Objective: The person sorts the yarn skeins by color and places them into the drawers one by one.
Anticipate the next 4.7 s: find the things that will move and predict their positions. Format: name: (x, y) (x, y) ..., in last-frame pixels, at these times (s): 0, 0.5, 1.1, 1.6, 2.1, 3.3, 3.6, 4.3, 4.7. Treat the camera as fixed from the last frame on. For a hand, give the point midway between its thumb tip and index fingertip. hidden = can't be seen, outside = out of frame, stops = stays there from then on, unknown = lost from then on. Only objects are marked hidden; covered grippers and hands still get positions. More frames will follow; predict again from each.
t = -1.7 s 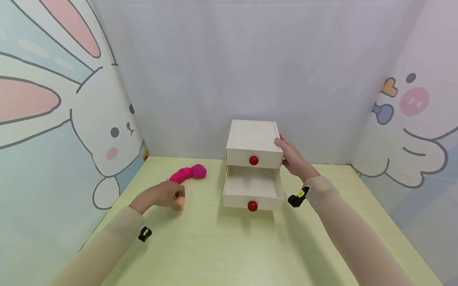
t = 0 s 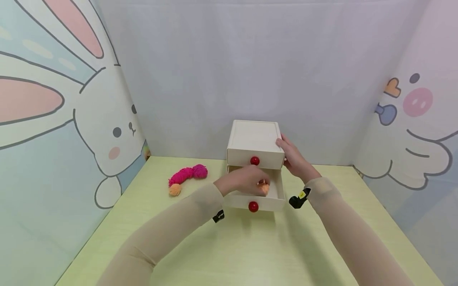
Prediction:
small orange yarn ball: (175, 189) (175, 189) (175, 189) (175, 189) (175, 189) (175, 189) (175, 189) (183, 181) (203, 173)
left hand: (267, 191) (271, 195) (273, 194) (252, 182) (215, 171) (177, 189) (177, 194) (186, 185) (204, 177)

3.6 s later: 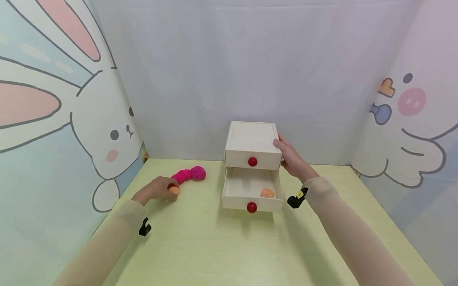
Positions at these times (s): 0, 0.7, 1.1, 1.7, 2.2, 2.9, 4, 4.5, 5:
small orange yarn ball: (173, 191) (181, 182) (201, 174) (225, 173) (241, 180) (246, 189) (243, 188) stops
left hand: (175, 196) (184, 187) (203, 179) (228, 178) (244, 186) (249, 193) (234, 179) (215, 183) (221, 213)

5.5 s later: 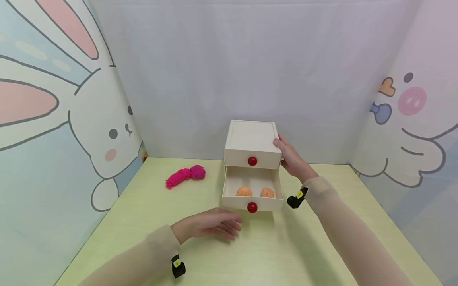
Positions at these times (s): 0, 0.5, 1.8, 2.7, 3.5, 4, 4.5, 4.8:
cream drawer with red knob: (253, 198) (253, 198) (251, 182) (251, 174) stops
left hand: (240, 223) (254, 214) (257, 190) (255, 178) (255, 178) (253, 188) (247, 195) (250, 195)

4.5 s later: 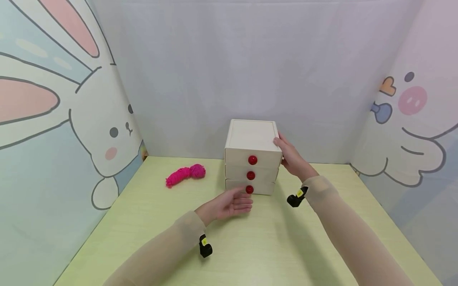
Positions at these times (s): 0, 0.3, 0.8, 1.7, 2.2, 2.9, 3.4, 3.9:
cream drawer with red knob: (250, 188) (250, 188) (250, 186) (250, 187) (250, 190) (249, 196) (250, 199) (250, 204)
left hand: (248, 194) (250, 194) (253, 191) (254, 192) (253, 197) (253, 206) (253, 211) (254, 217)

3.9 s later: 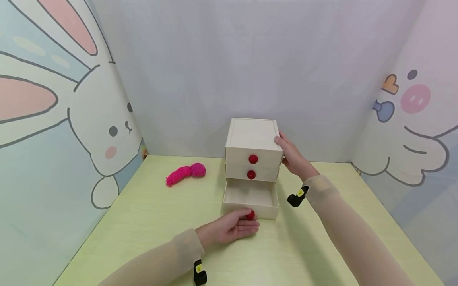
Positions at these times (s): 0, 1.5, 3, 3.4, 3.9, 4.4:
left hand: (254, 217) (238, 222) (182, 169) (181, 174) (179, 178) (184, 179)

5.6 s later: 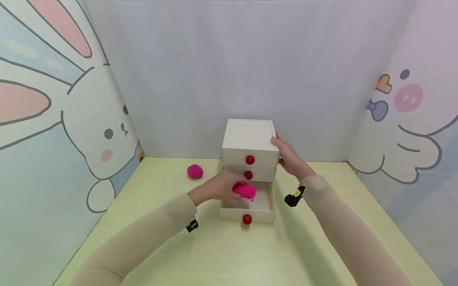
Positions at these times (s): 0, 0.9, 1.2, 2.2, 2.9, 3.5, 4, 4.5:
long hot pink yarn skein: (243, 190) (256, 201) stops
left hand: (244, 195) (259, 205) (261, 205) (220, 182) (196, 168) (196, 171) (200, 178) (201, 179)

